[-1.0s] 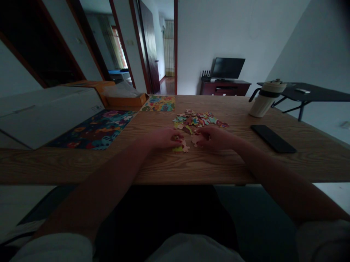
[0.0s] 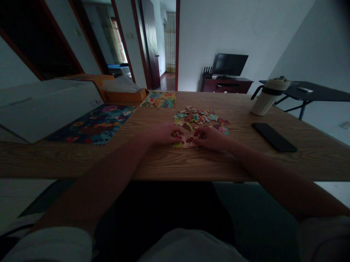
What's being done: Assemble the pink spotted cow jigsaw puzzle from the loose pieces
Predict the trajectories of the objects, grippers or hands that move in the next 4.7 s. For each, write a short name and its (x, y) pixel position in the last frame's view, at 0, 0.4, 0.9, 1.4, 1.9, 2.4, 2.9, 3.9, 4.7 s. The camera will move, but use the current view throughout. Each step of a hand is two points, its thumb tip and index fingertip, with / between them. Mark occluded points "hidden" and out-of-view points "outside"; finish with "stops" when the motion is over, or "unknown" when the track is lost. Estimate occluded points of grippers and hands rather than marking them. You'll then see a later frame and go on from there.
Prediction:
left hand: (182, 141)/(183, 136) (185, 149)/(190, 146) (183, 149)/(192, 151) (182, 147)/(187, 148) (186, 147)/(187, 138) (186, 149)/(183, 142) (185, 142)/(184, 138) (181, 141)/(180, 139) (180, 140)/(180, 138)
right hand: (193, 140)/(196, 140) (193, 140)/(197, 140) (198, 147)/(194, 142) (220, 111)/(219, 111) (220, 121)/(220, 120) (215, 132)/(214, 129) (220, 135)/(217, 131) (204, 115)/(202, 109) (191, 112)/(191, 112)

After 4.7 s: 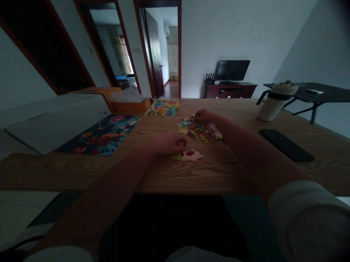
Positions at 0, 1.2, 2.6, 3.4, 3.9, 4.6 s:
right hand: (196, 119)/(195, 119) (198, 142)/(194, 139) (199, 147)/(194, 145) (199, 148)/(193, 144) (202, 118)/(199, 114) (201, 143)/(199, 142)

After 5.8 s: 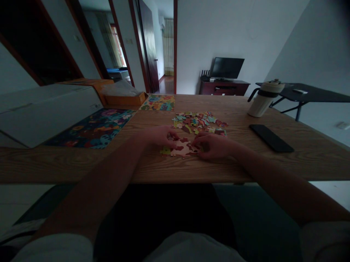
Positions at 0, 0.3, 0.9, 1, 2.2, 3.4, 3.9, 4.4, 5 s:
pink puzzle piece with a yellow edge: hidden hidden hidden hidden hidden (181, 113) (202, 148) (201, 150) (200, 150)
left hand: (179, 148)/(180, 143) (179, 148)/(181, 143) (180, 148)/(180, 143) (181, 148)/(180, 143) (190, 152)/(194, 152) (182, 149)/(187, 145) stops
right hand: (199, 155)/(192, 151) (199, 155)/(191, 148) (197, 146)/(191, 138) (195, 145)/(189, 140) (213, 124)/(211, 122) (182, 117)/(184, 110) (197, 158)/(195, 147) (196, 156)/(197, 150) (194, 152)/(197, 148)

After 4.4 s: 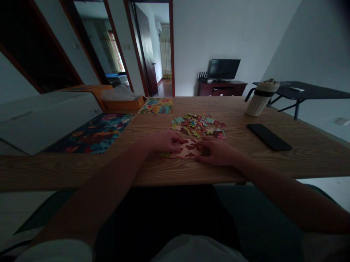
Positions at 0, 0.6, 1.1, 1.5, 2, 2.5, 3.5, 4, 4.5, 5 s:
dark pink puzzle piece: (218, 134) (218, 134) (218, 134) (218, 134) (221, 134) (223, 132) (228, 134) stops
left hand: (181, 150)/(185, 147) (181, 151)/(186, 146) (192, 156)/(199, 150) (190, 158)/(196, 153) (180, 146)/(183, 141) unknown
right hand: (195, 158)/(196, 151) (193, 153)/(196, 149) (214, 126)/(212, 125) (233, 118)/(229, 116) (216, 139)/(213, 138) (220, 136)/(219, 136) (213, 133)/(211, 133) (216, 123)/(216, 121) (218, 125)/(219, 120) (200, 128)/(197, 127)

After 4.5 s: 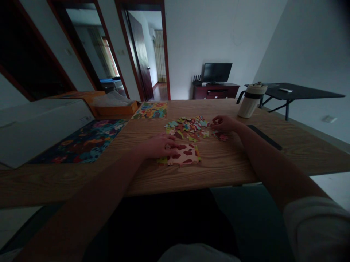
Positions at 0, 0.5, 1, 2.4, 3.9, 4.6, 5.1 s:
left hand: (179, 153)/(182, 148) (179, 152)/(183, 149) (177, 150)/(182, 147) (169, 142)/(170, 138) unknown
right hand: (212, 128)/(213, 122) (194, 132)/(192, 130) (197, 127)/(194, 125) (206, 121)/(202, 118) (179, 163)/(168, 159) (185, 172)/(177, 169) (185, 171)/(181, 160)

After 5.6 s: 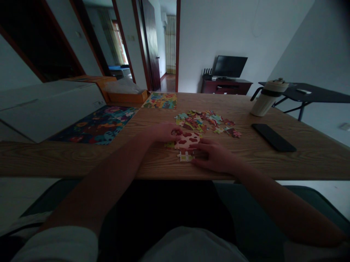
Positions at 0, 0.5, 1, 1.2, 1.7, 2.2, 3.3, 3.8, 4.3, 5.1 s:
dark green puzzle piece: hidden hidden hidden hidden hidden (213, 111) (229, 109) hidden hidden hidden
left hand: (181, 139)/(183, 135) (185, 141)/(187, 136) (187, 155)/(188, 146) (187, 155)/(188, 145) (188, 155)/(189, 144) (189, 156)/(189, 144) (187, 155)/(188, 143) (186, 155)/(188, 142) stops
right hand: (193, 161)/(187, 150) (190, 158)/(185, 155) (218, 119)/(216, 118) (223, 119)/(221, 118) (205, 118)/(205, 111) (210, 115)/(209, 111) (230, 111)/(228, 113) (216, 121)/(215, 116) (198, 117)/(191, 113) (197, 117)/(190, 112)

